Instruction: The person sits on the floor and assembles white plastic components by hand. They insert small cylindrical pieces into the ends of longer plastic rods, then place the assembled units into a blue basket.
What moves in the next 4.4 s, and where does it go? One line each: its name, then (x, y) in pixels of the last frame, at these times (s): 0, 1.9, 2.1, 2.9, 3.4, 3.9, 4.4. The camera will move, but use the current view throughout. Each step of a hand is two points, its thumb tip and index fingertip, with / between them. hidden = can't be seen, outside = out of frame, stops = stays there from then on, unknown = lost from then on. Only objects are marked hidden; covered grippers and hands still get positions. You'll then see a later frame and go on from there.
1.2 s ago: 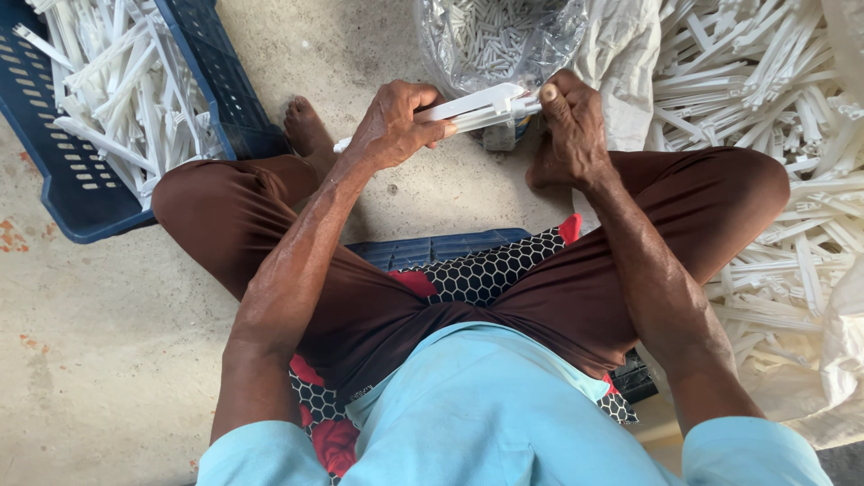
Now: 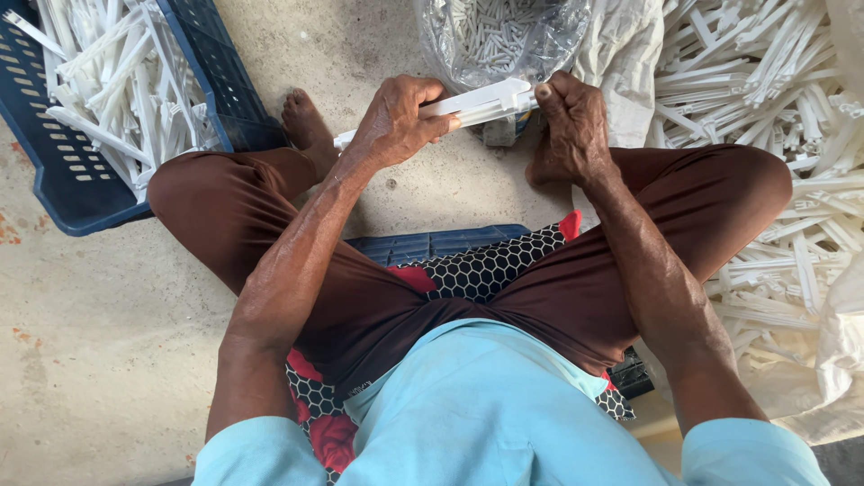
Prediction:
white plastic rod bundle: (448, 107) hidden outside (457, 118) stops
left hand: (456, 121)/(445, 117) outside (235, 5)/(230, 17) (455, 118)/(443, 134) stops
right hand: (538, 88)/(545, 112) (557, 89)/(559, 89) (561, 84)/(558, 80) (537, 96)/(541, 86) (524, 103)/(527, 93) (525, 97)/(531, 102) (531, 89)/(531, 120)

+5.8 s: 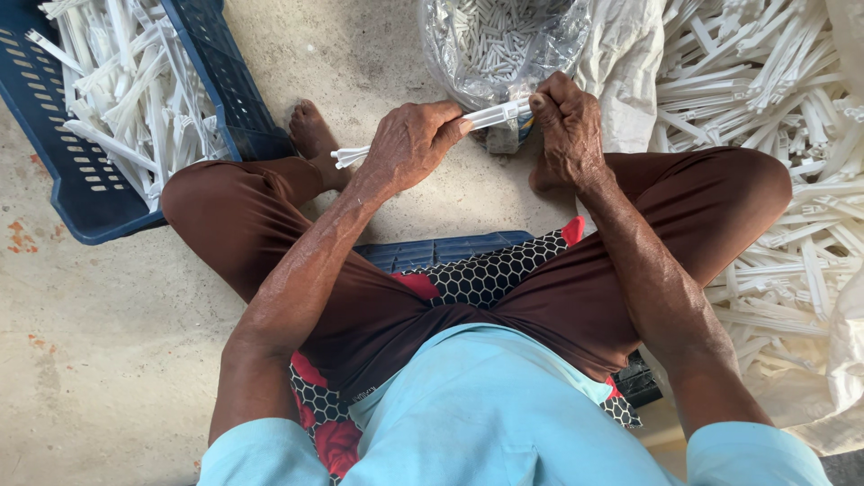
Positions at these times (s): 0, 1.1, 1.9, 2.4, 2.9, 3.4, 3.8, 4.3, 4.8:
right hand: (534, 94)/(540, 109) (536, 100)/(540, 111) (536, 103)/(540, 113) (532, 104)/(535, 119) (531, 103)/(528, 128) (530, 102)/(535, 117) (530, 111)/(535, 118) stops

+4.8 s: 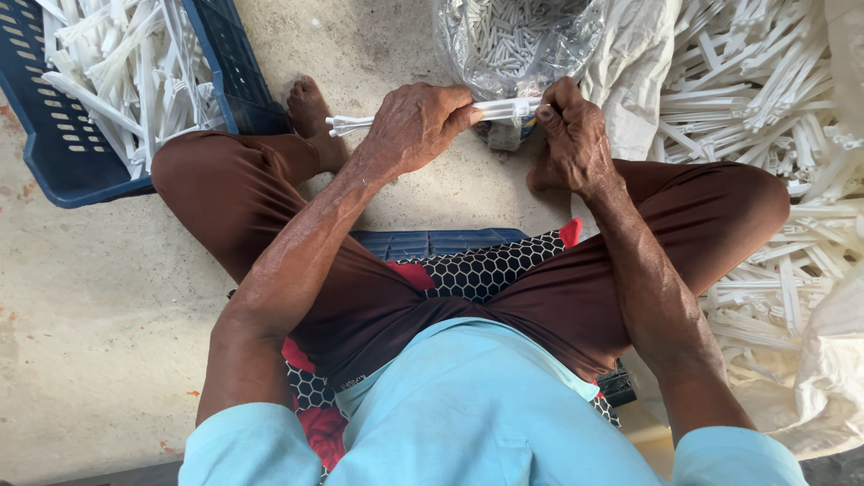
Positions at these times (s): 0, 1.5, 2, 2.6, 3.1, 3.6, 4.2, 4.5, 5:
white plastic rod bundle: (475, 111) (474, 112) (474, 110) (469, 106) outside hidden hidden hidden hidden
left hand: (483, 117)/(462, 123) (480, 117)/(458, 126) (479, 116)/(458, 121) (479, 110)/(455, 116) outside outside outside outside (494, 61)/(487, 20)
right hand: (544, 106)/(550, 118) (541, 101)/(548, 113) (541, 95)/(546, 113) (558, 84)/(551, 111) (574, 90)/(559, 101) outside/(847, 162) (683, 192)/(716, 215) (680, 222)/(686, 235) (724, 232)/(712, 223)

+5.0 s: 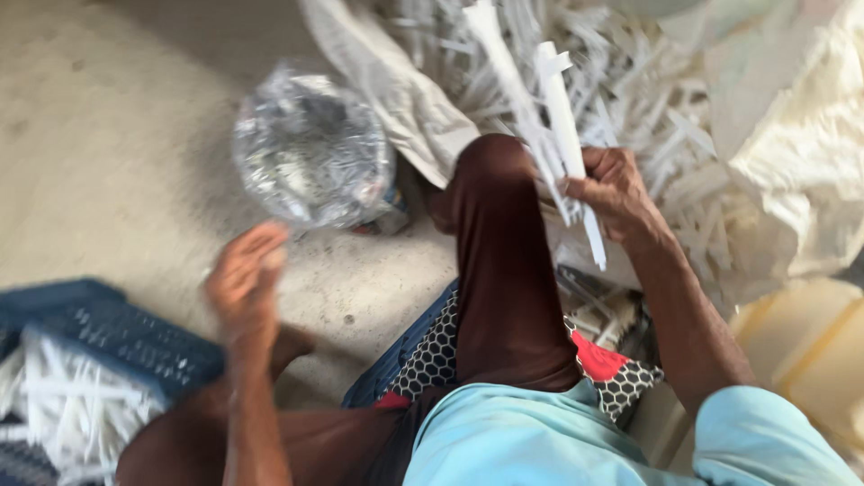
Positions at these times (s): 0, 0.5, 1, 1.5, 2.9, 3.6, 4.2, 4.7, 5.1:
white plastic rod bundle: (520, 108) (307, 315) (340, 267) (309, 308) (328, 306) stops
white plastic rod bundle: (570, 151) (376, 307) (314, 318) (278, 316) (299, 306) (305, 306) stops
left hand: (280, 253)/(264, 225) (320, 319)/(328, 306) (308, 310)/(330, 303) (300, 303)/(289, 301) (323, 313)/(321, 300) stops
right hand: (562, 184)/(555, 178) (371, 328)/(376, 323) (334, 296)/(353, 286) (352, 329)/(343, 317) (357, 263)/(352, 258) (353, 275)/(352, 263) (347, 259)/(372, 263) (348, 275)/(368, 271) (350, 278)/(371, 271)

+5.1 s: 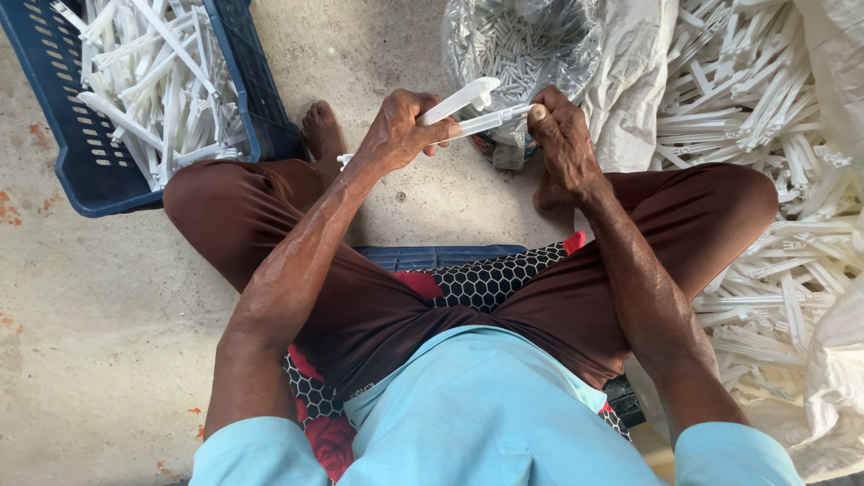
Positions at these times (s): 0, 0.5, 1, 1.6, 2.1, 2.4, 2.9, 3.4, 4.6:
right hand: (534, 108)/(533, 127) (531, 114)/(531, 109) (533, 112)/(538, 115) (541, 111)/(544, 128) (543, 120)/(545, 132) (539, 104)/(544, 135) (541, 101)/(545, 131) (536, 111)/(544, 127) (526, 105)/(534, 135)

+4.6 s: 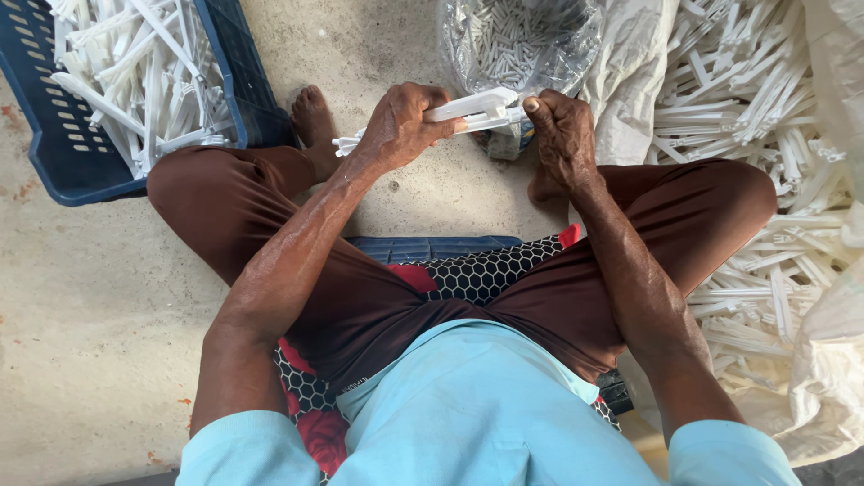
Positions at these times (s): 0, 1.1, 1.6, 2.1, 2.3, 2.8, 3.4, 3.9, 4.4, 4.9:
white plastic rod bundle: (467, 124) (449, 119) hidden hidden hidden hidden hidden hidden hidden hidden
white plastic rod bundle: (448, 109) (438, 106) (447, 103) (459, 99) (448, 90) (455, 101) (465, 102) (459, 114) (431, 113) (449, 109)
small white cylindrical pins: hidden hidden (532, 131) (557, 112) (560, 105) (551, 97) (542, 88) hidden hidden hidden
left hand: (463, 126)/(452, 124) (453, 120)/(444, 114) outside (465, 100)/(452, 106) (460, 91)/(450, 92) (465, 103)/(458, 104) (469, 106)/(466, 101) (473, 117)/(468, 118) (450, 115)/(441, 114) (457, 113)/(450, 114)
right hand: (527, 97)/(534, 127) (558, 92)/(546, 120) (526, 134)/(529, 107) (567, 96)/(562, 95) (572, 88)/(560, 82) (556, 92)/(557, 79) (545, 85)/(551, 82) (543, 104)/(546, 97) (524, 107)/(526, 101) (525, 87)/(529, 110)

